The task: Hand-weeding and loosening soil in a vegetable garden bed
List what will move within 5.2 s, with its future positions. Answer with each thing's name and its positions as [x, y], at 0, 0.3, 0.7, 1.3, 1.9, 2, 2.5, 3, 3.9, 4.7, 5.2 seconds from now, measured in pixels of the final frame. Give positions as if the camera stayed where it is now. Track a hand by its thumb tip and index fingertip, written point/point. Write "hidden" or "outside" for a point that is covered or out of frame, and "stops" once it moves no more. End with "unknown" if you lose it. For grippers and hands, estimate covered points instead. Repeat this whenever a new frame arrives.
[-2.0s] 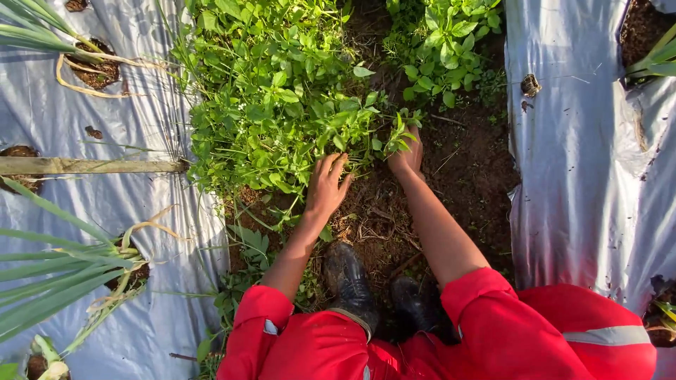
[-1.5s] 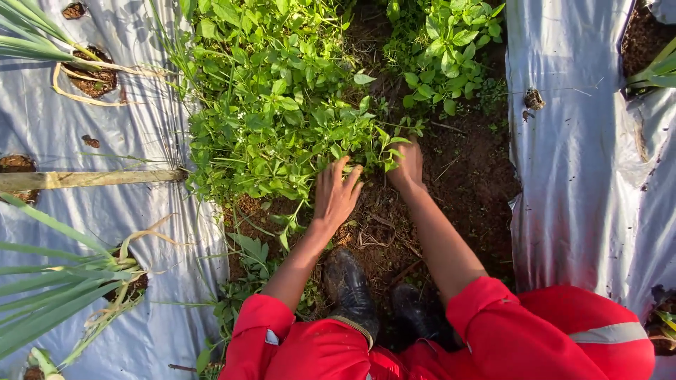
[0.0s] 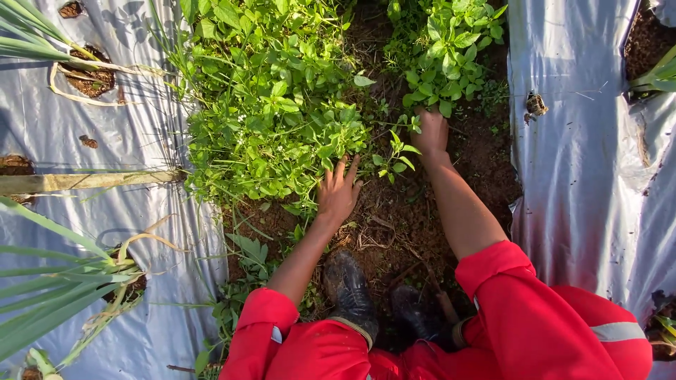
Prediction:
right hand: [418, 123]/[416, 111] [413, 141]/[415, 140] [408, 129]/[404, 115] [405, 117]/[404, 105] [411, 130]/[401, 114] [412, 129]/[402, 120] [393, 141]/[391, 143] [412, 142]/[410, 150] [423, 146]/[425, 142] [405, 158]/[411, 149] [431, 106]/[441, 102]

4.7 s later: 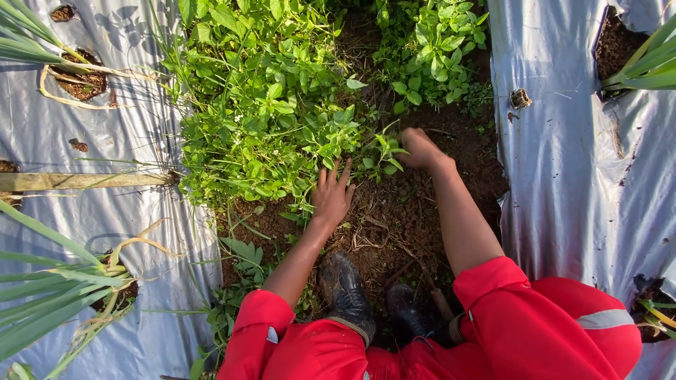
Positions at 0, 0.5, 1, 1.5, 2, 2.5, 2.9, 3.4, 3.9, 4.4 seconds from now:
broad-leaved weed clump: [407, 93] [408, 95] [396, 112] [391, 155] [408, 112] [409, 125] [376, 177] [450, 138] [414, 134] [415, 125]
left hand: [351, 185]/[349, 159] [350, 186]/[349, 160] [351, 186]/[349, 162] [352, 186]/[350, 161] [351, 185]/[349, 160] [350, 186]/[349, 163] [354, 187]/[362, 173] [429, 195]/[407, 106] [439, 141]/[420, 142] [434, 129]/[439, 148]
right hand: [395, 158]/[400, 149] [418, 108]/[427, 103] [404, 126]/[411, 127] [393, 175]/[395, 171] [404, 133]/[409, 119] [396, 149]/[408, 151] [372, 222]/[376, 215] [439, 165]/[435, 168] [423, 169]/[426, 158] [424, 172]/[429, 166]

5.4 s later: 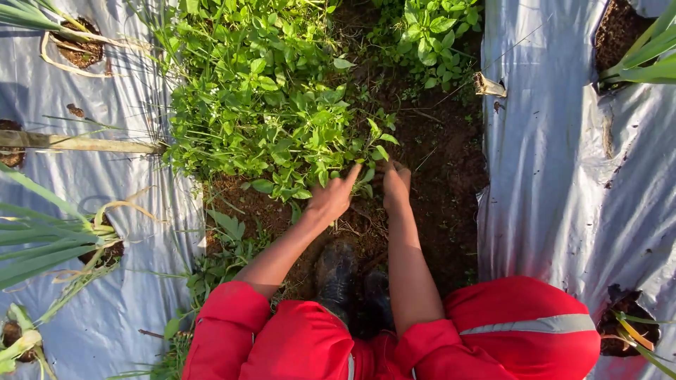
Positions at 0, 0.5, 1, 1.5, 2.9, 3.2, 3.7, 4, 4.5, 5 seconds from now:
bunch of leafy weeds with roots: [377, 144] [377, 144] [372, 144] [372, 177] [328, 228] [342, 226] [320, 207] [340, 222] [343, 220] [334, 222]
left hand: [347, 197]/[356, 169] [324, 159]/[324, 158] [335, 169]/[335, 155] [329, 181]/[338, 205] [318, 200]/[327, 207] [346, 186]/[342, 202] [291, 188]/[301, 192] [328, 180]/[336, 194] [327, 178]/[314, 192] [309, 183]/[317, 198]
right hand: [387, 156]/[379, 163] [364, 170]/[356, 172] [368, 153]/[361, 163] [363, 182]/[376, 168] [353, 171]/[347, 174] [354, 184]/[348, 190] [362, 150]/[351, 163] [360, 169]/[355, 174] [339, 185]/[335, 199] [351, 162]/[351, 164]

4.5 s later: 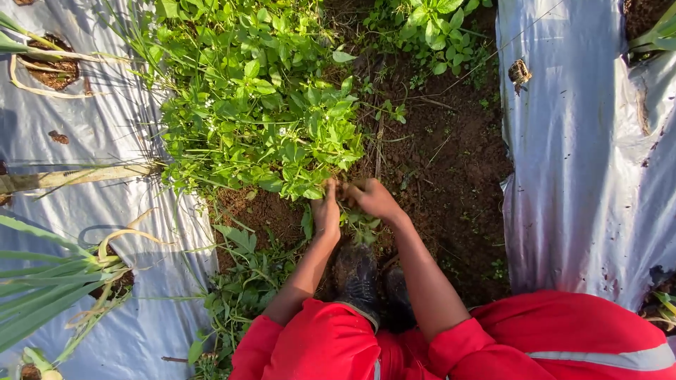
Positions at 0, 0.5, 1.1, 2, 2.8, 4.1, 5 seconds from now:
bunch of leafy weeds with roots: [357, 222] [349, 226] [351, 230] [368, 219] [359, 230] [365, 244] [359, 234]
long-stemmed leafy weed: hidden [320, 184] [366, 231] [427, 224] [376, 242] hidden hidden
left hand: [336, 181]/[322, 195] [318, 188]/[327, 203] [335, 194]/[344, 202] [342, 185]/[339, 193] [339, 185]/[333, 195] [355, 197]/[347, 209] [332, 194]/[333, 197]
right hand: [349, 186]/[346, 201] [358, 159]/[357, 161] [364, 166]/[357, 168] [413, 164]/[411, 167] [343, 184]/[339, 189] [355, 165]/[363, 172] [364, 125]/[372, 134]

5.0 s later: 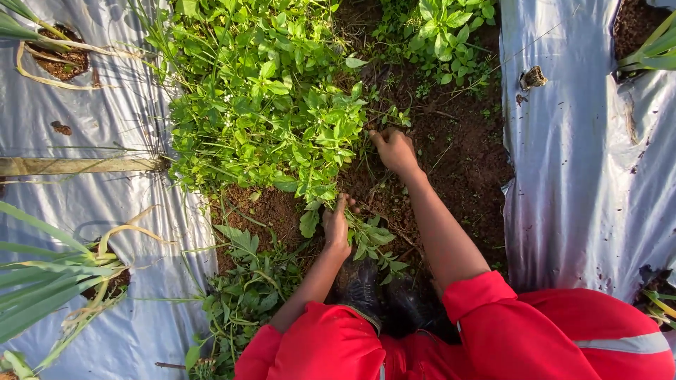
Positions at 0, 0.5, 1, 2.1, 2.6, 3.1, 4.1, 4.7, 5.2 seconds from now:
bunch of leafy weeds with roots: [365, 236] [364, 238] [366, 234] [334, 209] [363, 229] [361, 227] [366, 230] [364, 228] [339, 237]
left hand: [340, 196]/[339, 200] [340, 199]/[336, 207] [341, 198]/[333, 210] [307, 195]/[300, 206] [346, 186]/[333, 205] [322, 194]/[311, 215] [334, 197]/[320, 215] [340, 199]/[328, 214] [313, 196]/[319, 206]
right hand: [373, 131]/[378, 140] [366, 149]/[373, 157] [373, 151]/[370, 167] [352, 149]/[369, 153] [360, 183]/[356, 188] [357, 146]/[366, 129] [350, 144]/[351, 136] [354, 186]/[356, 188] [359, 183]/[353, 176]

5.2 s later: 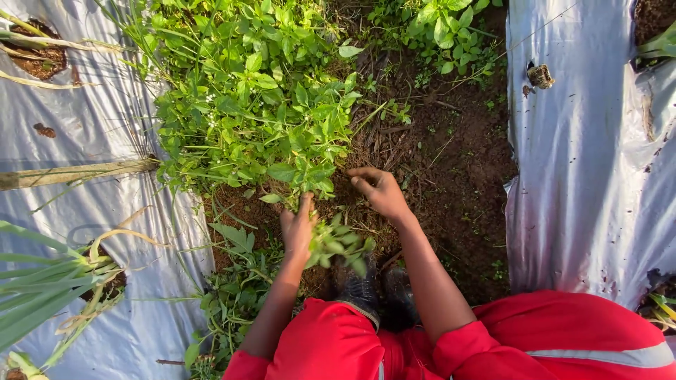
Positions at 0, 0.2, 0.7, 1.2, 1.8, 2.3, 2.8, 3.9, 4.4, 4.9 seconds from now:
bunch of leafy weeds with roots: [333, 240] [253, 228] [252, 280] [241, 281] stops
small weed with soil-covered roots: hidden hidden hidden hidden [341, 168] [388, 229] [409, 175] [370, 206] [409, 224] [374, 209]
left hand: [307, 194]/[314, 204] [260, 251]/[258, 246] [281, 331]/[283, 279] [365, 157]/[364, 150] [344, 200]/[341, 195] [375, 225]/[368, 228] [359, 175]/[357, 159] [368, 210]/[370, 188] [335, 160]/[329, 154] [335, 166]/[334, 170]
right hand: [354, 181]/[348, 173] [385, 159]/[380, 161] [355, 135]/[344, 145] [366, 167]/[358, 168] [334, 158]/[344, 163] [369, 187]/[365, 195] [403, 175]/[401, 181] [355, 151]/[355, 158] [380, 196]/[380, 212] [362, 158]/[358, 171]

